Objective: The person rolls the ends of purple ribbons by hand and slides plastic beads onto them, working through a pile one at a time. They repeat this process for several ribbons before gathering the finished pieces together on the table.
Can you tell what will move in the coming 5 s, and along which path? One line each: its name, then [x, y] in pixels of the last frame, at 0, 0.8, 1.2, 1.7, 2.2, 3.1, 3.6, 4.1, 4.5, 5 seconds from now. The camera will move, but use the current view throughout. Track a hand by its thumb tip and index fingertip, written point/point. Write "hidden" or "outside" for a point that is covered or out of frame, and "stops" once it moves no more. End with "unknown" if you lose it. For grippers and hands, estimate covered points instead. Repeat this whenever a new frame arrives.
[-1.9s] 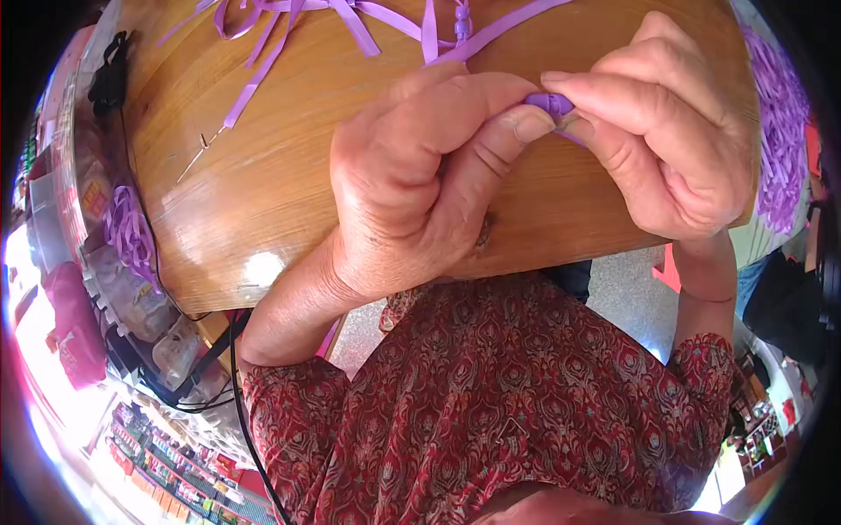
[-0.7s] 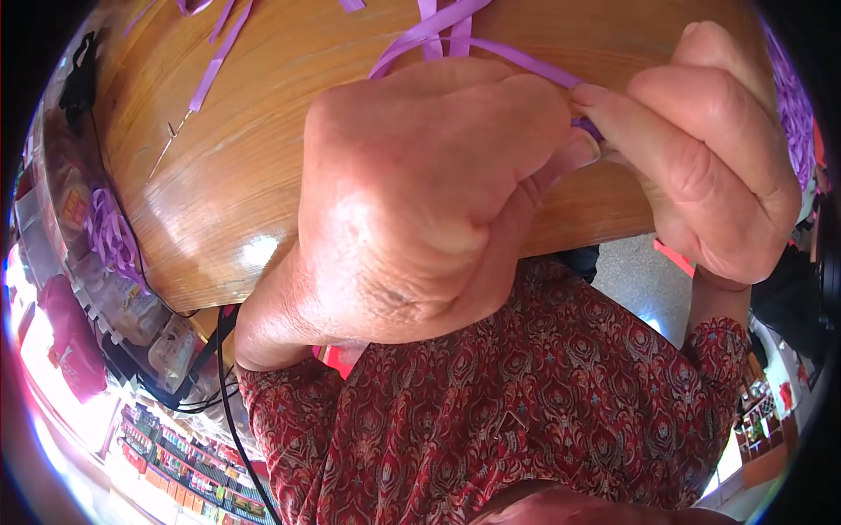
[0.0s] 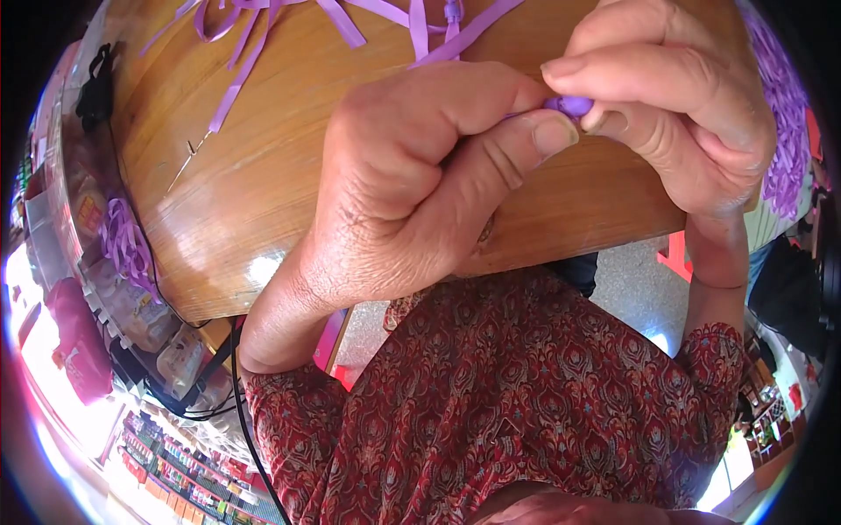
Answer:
purple ribbon with plastic bead: [569, 105] [574, 96] [555, 85] [549, 71] [552, 69] [536, 77] [550, 70] [553, 72] [563, 84] [571, 110]
left hand: [544, 137]/[550, 125] [558, 76]/[557, 79] [509, 71]/[520, 60] [513, 90]/[524, 61] [522, 97]/[523, 54] [522, 100]/[521, 55] [515, 109]/[528, 67] [514, 98]/[527, 62] [520, 103]/[534, 66] [533, 118]/[539, 85]
right hand: [578, 129]/[553, 80] [586, 117]/[576, 78] [566, 110]/[548, 64] [574, 112]/[541, 40] [566, 94]/[542, 30] [563, 104]/[548, 62] [575, 92]/[549, 51] [579, 85]/[557, 50] [587, 96]/[572, 55] [570, 135]/[580, 84]

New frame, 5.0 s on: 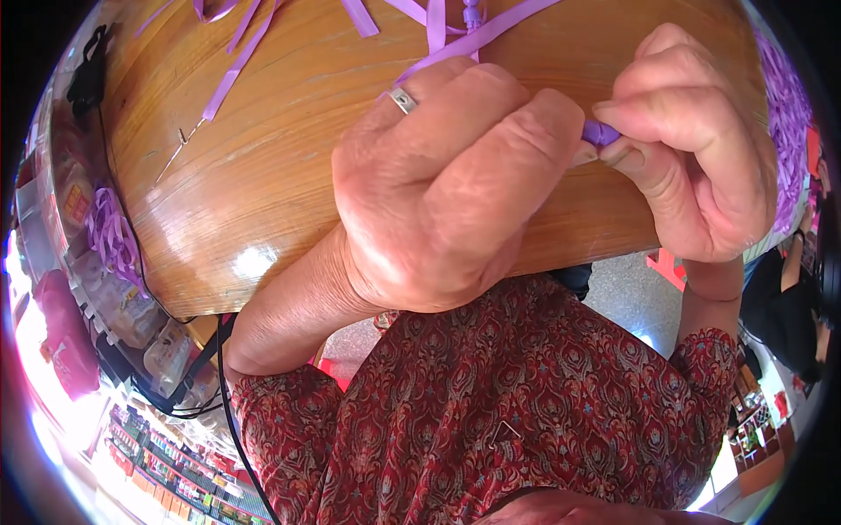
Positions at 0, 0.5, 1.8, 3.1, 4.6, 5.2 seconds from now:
purple ribbon with plastic bead: [599, 133] [581, 98] [585, 100] [564, 150] [626, 295] [625, 144]
left hand: [558, 135]/[571, 104] [540, 110]/[535, 89] [529, 90]/[559, 76] [554, 115]/[549, 123] [587, 329]/[577, 266] [587, 342]/[576, 108]
right hand: [596, 158]/[613, 109] [585, 130]/[581, 85] [588, 152]/[610, 91] [564, 176]/[581, 130] [573, 326]/[591, 262] [609, 200]/[631, 137]

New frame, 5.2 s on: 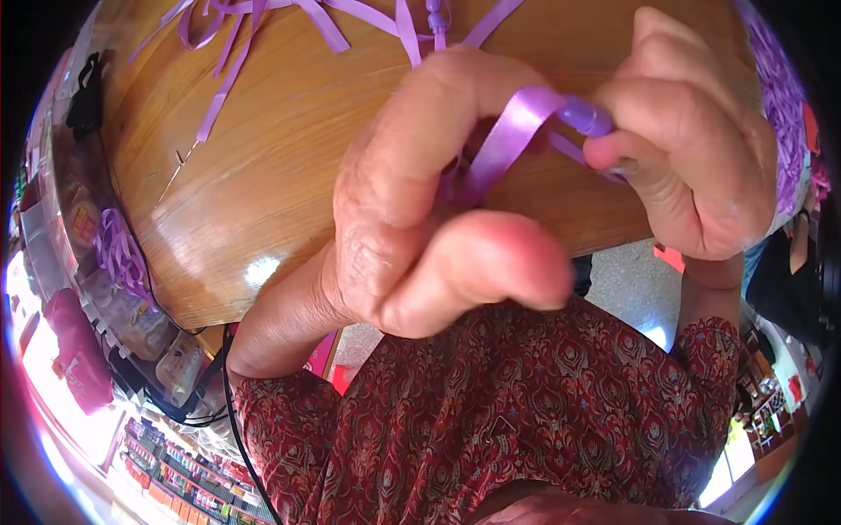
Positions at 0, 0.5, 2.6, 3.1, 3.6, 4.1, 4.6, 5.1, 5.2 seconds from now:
purple ribbon with plastic bead: [578, 115] [576, 146] [559, 159] [562, 198] [500, 123] [574, 137] [570, 88] [592, 74] [598, 68]
left hand: [513, 339]/[533, 89] [537, 164]/[555, 98] [575, 237]/[532, 135] [575, 258]/[550, 187] [564, 254]/[562, 180] [555, 201]/[531, 129] [518, 135]/[503, 119] [399, 52]/[449, 116] [383, 55]/[434, 117]
right hand: [574, 181]/[592, 109] [571, 198]/[590, 128] [585, 209]/[586, 152] [556, 237]/[561, 182] [588, 234]/[560, 219] [645, 49]/[560, 140] [644, 47]/[587, 109] [655, 29]/[633, 135] [658, 26]/[639, 132]

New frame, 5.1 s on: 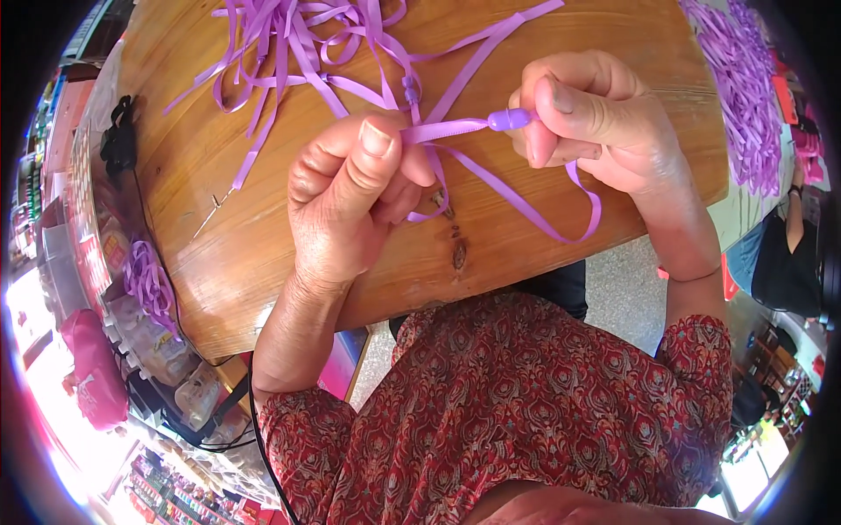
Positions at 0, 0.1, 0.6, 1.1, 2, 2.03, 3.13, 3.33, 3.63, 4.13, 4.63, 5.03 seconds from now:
purple ribbon with plastic bead: [507, 119] [510, 114] [645, 87] [749, 80] hidden hidden hidden hidden hidden hidden hidden hidden
purple ribbon with plastic bead: [411, 89] [411, 89] [411, 89] [411, 89] [419, 123] [419, 126] [425, 86] [386, 124] [381, 114] [391, 112] [346, 87] [365, 95]
left hand: [377, 127]/[417, 166] [367, 131]/[406, 168] [365, 104]/[343, 74] [379, 125]/[377, 116] [294, 60]/[299, 58] [303, 56]/[307, 54] [332, 62]/[305, 31] [420, 89]/[409, 54] [417, 89]/[417, 81] [421, 94]/[412, 91] [419, 102]/[408, 84] [432, 103]/[424, 81]
right hand: [544, 72]/[554, 157] [547, 68]/[558, 153] [693, 82]/[662, 116] unknown

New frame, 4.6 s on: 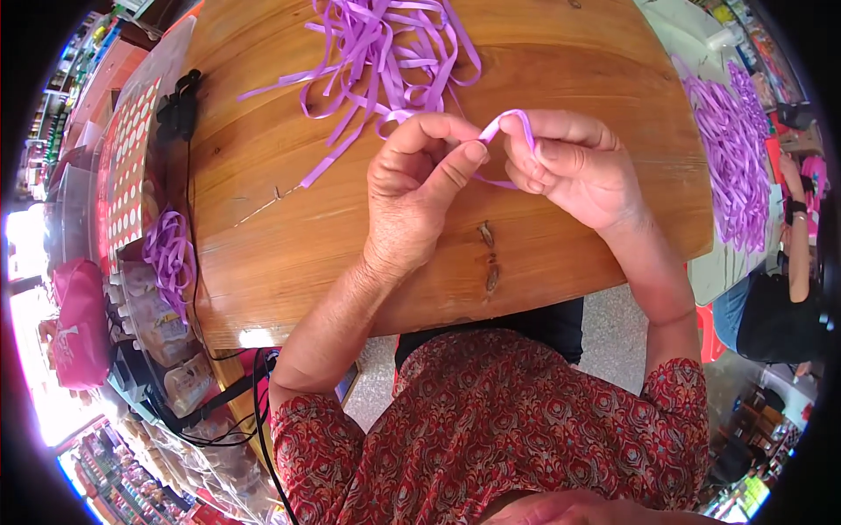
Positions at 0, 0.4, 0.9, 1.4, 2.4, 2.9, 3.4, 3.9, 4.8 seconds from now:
purple ribbon with plastic bead: [497, 122] [480, 127] [480, 131] [474, 151] [487, 138] [495, 133] [493, 142] [503, 149] [503, 160]
left hand: [479, 150]/[475, 134] [486, 153]/[484, 134] [476, 150]/[481, 142] [476, 150]/[481, 149] [489, 156]/[485, 145] [479, 154]/[477, 136] [496, 165]/[495, 147] [499, 174]/[497, 150] [490, 168]/[492, 157]
right hand: [544, 149]/[503, 120] [500, 155]/[478, 123] [504, 151]/[484, 123] [507, 161]/[487, 130] [523, 156]/[516, 152] [531, 164]/[535, 153] [521, 164]/[524, 155] [547, 179]/[545, 173] [516, 183]/[498, 120]

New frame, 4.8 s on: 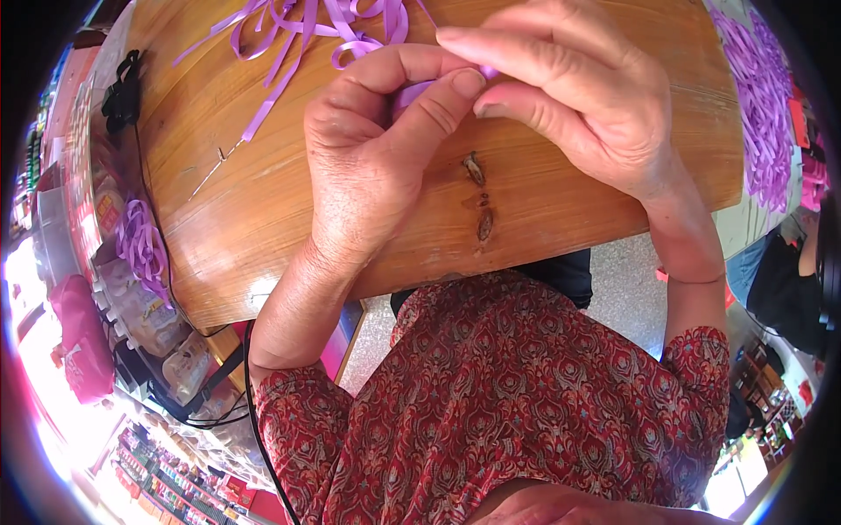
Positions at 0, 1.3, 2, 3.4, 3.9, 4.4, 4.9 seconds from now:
purple ribbon with plastic bead: [486, 72] [459, 41] [468, 46] outside [416, 28] [491, 40] [471, 4]
left hand: [467, 82]/[468, 68] [416, 55]/[414, 44] [417, 70]/[418, 52] [177, 51]/outside [55, 127]/[62, 107] outside [331, 11]/[337, 13]
right hand: [503, 100]/[468, 13] [491, 58]/[490, 17] [513, 101]/outside [420, 161]/[378, 114] [580, 49]/[553, 23] [576, 29]/[553, 4] [582, 24]/[564, 5]

